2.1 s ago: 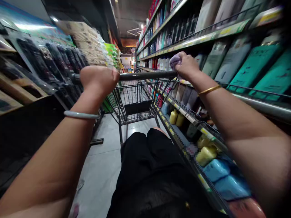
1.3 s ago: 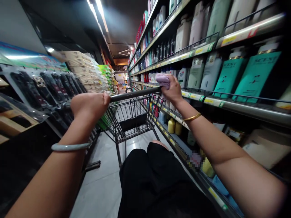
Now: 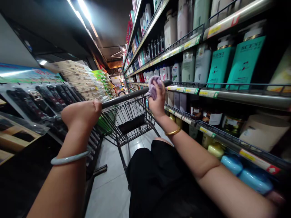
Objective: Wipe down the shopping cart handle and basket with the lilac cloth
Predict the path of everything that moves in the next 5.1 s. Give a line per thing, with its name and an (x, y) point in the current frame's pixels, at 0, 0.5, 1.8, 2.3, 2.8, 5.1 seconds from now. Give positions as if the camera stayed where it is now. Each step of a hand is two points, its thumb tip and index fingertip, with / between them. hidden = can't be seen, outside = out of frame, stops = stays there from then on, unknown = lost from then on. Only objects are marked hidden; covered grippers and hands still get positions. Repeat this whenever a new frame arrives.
lilac cloth: (154, 87) hidden (140, 112) (153, 109) (137, 116) (131, 125)
black wire shopping cart: (129, 116) (125, 117) hidden (128, 126) (122, 129) (93, 162)

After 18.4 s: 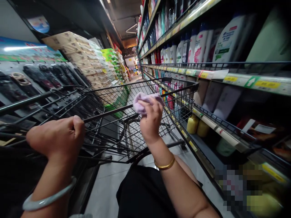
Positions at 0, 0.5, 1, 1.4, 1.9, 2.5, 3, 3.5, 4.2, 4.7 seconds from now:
lilac cloth: (145, 102) (154, 101) (157, 101) (161, 102) (151, 105) (161, 102) (163, 102) (170, 101) (157, 101) (169, 102)
black wire shopping cart: (127, 118) (122, 119) (122, 118) (121, 117) (115, 121) (118, 121) (119, 121) (119, 121) (122, 120) (123, 120)
left hand: (74, 119)/(70, 131) (81, 118)/(80, 131) (79, 116)/(80, 132) (80, 117)/(80, 132) (80, 117)/(79, 134) (76, 119)/(78, 134) (74, 120)/(76, 135) (72, 121)/(73, 138) (79, 118)/(86, 126) (138, 98)/(136, 108)
right hand: (146, 108)/(137, 102) (155, 107)/(149, 101) (158, 106)/(153, 101) (160, 105)/(157, 99) (151, 107)/(149, 101) (159, 106)/(159, 99) (162, 107)/(163, 99) (169, 106)/(169, 98) (157, 107)/(155, 101) (163, 107)/(165, 99)

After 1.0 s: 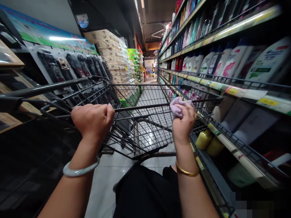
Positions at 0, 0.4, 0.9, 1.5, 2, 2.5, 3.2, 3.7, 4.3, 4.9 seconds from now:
lilac cloth: (178, 107) (182, 108) (173, 109) (183, 109) (185, 109) (192, 110) (180, 107) (190, 110) (184, 107) (196, 107)
left hand: (108, 105)/(105, 119) (109, 106)/(105, 119) (109, 106)/(105, 120) (106, 107)/(103, 121) (105, 107)/(102, 121) (103, 108)/(99, 123) (110, 107)/(111, 115) (163, 100)/(157, 109) (162, 103)/(154, 114) (158, 104)/(149, 114)
right hand: (178, 112)/(174, 106) (181, 111)/(179, 105) (172, 111)/(172, 105) (180, 113)/(181, 105) (183, 114)/(185, 106) (189, 114)/(192, 106) (178, 112)/(177, 106) (183, 114)/(187, 106) (183, 112)/(183, 106) (193, 112)/(194, 106)

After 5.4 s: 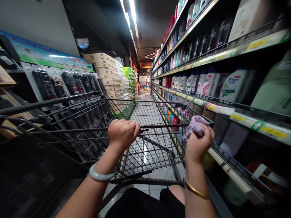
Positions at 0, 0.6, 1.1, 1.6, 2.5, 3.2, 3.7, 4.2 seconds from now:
lilac cloth: (196, 127) (193, 125) (181, 124) (192, 123) (173, 122) (149, 129) (152, 129) hidden
left hand: (138, 122)/(132, 132) (136, 121)/(131, 131) (136, 121)/(131, 131) (135, 121)/(130, 132) (135, 122)/(130, 133) (135, 122)/(131, 133) (135, 122)/(131, 133) (146, 135)/(140, 110)
right hand: (192, 130)/(194, 124) (190, 129)/(191, 123) (181, 128)/(178, 123) (191, 129)/(190, 122) (171, 127)/(167, 121) (153, 137)/(142, 130) (154, 135)/(148, 124) unknown

